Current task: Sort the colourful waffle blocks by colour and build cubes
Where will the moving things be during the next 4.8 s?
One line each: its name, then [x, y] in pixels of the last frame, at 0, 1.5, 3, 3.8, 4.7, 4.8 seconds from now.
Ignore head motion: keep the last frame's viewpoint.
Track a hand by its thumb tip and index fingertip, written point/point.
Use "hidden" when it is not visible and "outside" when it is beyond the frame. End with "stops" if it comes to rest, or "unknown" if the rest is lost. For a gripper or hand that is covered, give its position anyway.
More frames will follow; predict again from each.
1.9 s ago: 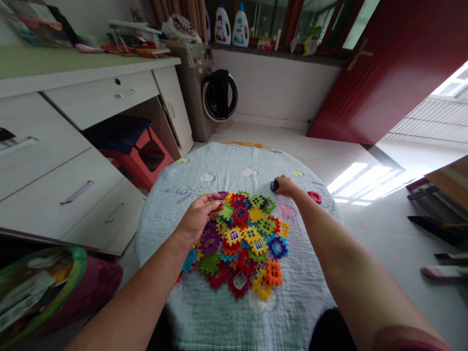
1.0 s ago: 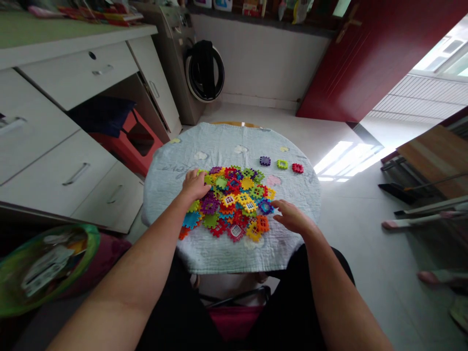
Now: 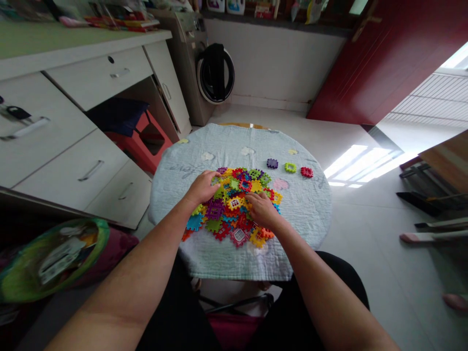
yellow square waffle block: hidden [253, 206] [253, 208] [264, 182] [252, 160] [252, 160]
left hand: [219, 184]/[222, 177] [234, 208]/[237, 200] [233, 204]/[237, 195] [227, 186]/[231, 182] [223, 182]/[227, 178] [223, 182]/[227, 178]
right hand: [253, 209]/[243, 200] [256, 210]/[252, 202] [258, 213]/[245, 204] [264, 189]/[261, 176] [253, 167]/[253, 158] [252, 166]/[252, 159]

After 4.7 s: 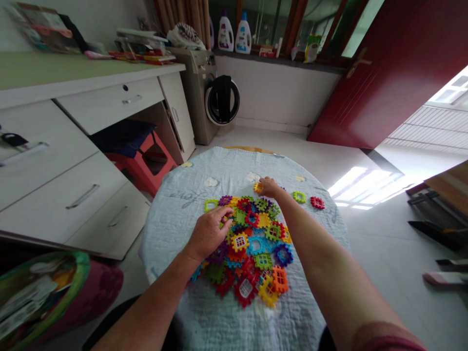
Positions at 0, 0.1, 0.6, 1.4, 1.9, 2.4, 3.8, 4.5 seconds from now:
left hand: [230, 220]/[235, 215] [230, 220]/[234, 215] [229, 220]/[234, 215] [230, 221]/[235, 216] [229, 221]/[233, 216] [228, 221]/[232, 215] [234, 223]/[243, 221] [233, 224]/[239, 216]
right hand: [259, 195]/[259, 185] [259, 194]/[259, 186] [264, 186]/[265, 174] [259, 194]/[257, 185] [261, 193]/[261, 184] [261, 194]/[260, 185] [292, 236]/[288, 234] [287, 240]/[281, 235]

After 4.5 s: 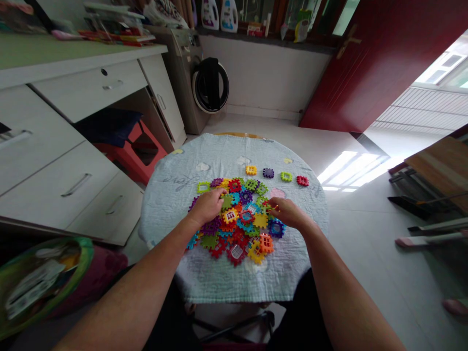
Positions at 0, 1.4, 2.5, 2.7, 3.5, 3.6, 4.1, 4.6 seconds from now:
green lattice waffle block: hidden [221, 202] [229, 205] [220, 186] [236, 168] stops
left hand: [223, 200]/[228, 194] [212, 195]/[217, 188] [231, 212]/[231, 198] [222, 196]/[222, 182] [232, 174]/[235, 167] stops
right hand: [272, 211]/[267, 208] [230, 209]/[226, 193] [237, 217]/[234, 196] [248, 231]/[243, 212] [259, 220]/[253, 209] [259, 220]/[253, 209] [260, 218]/[255, 207] [260, 213]/[259, 200]

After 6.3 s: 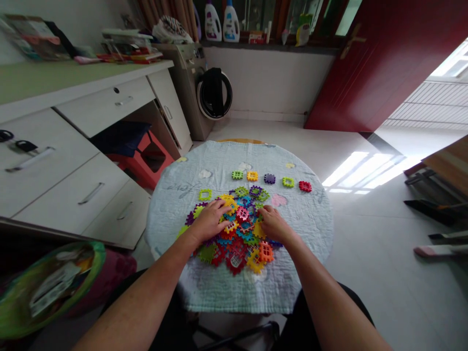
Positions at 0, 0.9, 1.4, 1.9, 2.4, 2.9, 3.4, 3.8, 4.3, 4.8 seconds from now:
green lattice waffle block: [241, 191] [231, 197] [225, 202] [219, 208] [219, 208] [204, 209] [202, 210] [205, 211] [206, 207] hidden
left hand: [229, 222]/[232, 210] [242, 195]/[245, 192] [225, 203]/[228, 197] [215, 214]/[223, 201] [213, 216]/[221, 201] [197, 215]/[203, 201] [196, 217]/[198, 201] [200, 221]/[208, 204] [205, 206]/[212, 204] [200, 218]/[209, 213]

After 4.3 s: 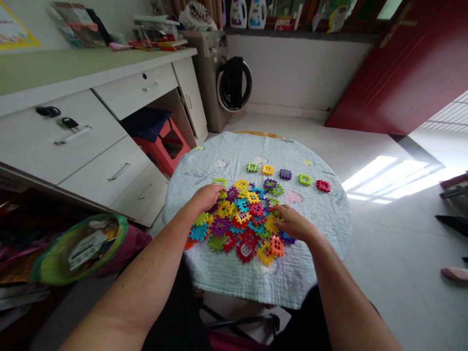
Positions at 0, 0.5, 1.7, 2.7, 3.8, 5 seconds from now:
light blue square waffle block: hidden hidden hidden [240, 203] [237, 202] [253, 205]
red and blue gear block: hidden hidden hidden [262, 215] [256, 207] hidden
left hand: [220, 194]/[227, 193] [214, 204]/[223, 201] [245, 202]/[249, 202] [236, 202]/[242, 195] [236, 200]/[239, 193] [256, 203]/[251, 198]
right hand: [278, 223]/[270, 212] [278, 223]/[270, 212] [257, 232]/[259, 230] [270, 210]/[267, 207] [259, 217]/[257, 202] [255, 215]/[255, 197]

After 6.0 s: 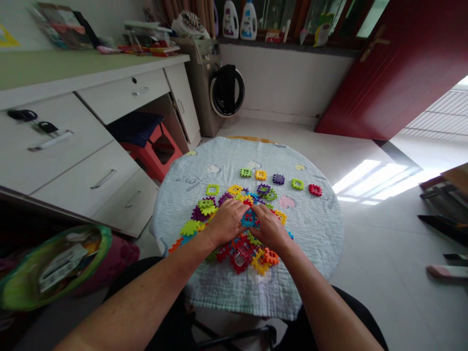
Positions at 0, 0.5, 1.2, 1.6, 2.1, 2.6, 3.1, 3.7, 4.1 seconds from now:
light blue square waffle block: [249, 218] [231, 173] stops
left hand: [253, 227]/[251, 211] [230, 182]/[232, 170] [226, 178]/[230, 166] [226, 177]/[230, 168] [227, 178]/[231, 160] [235, 218]/[241, 203] [235, 218]/[240, 211] [229, 210]/[234, 204] [229, 209]/[234, 203]
right hand: [253, 227]/[248, 212] [258, 219]/[258, 198] [265, 222]/[262, 204] [265, 222]/[262, 204] [277, 209]/[276, 196] [270, 212]/[270, 201] [265, 206]/[264, 193] [280, 210]/[275, 212] [282, 210]/[282, 205]

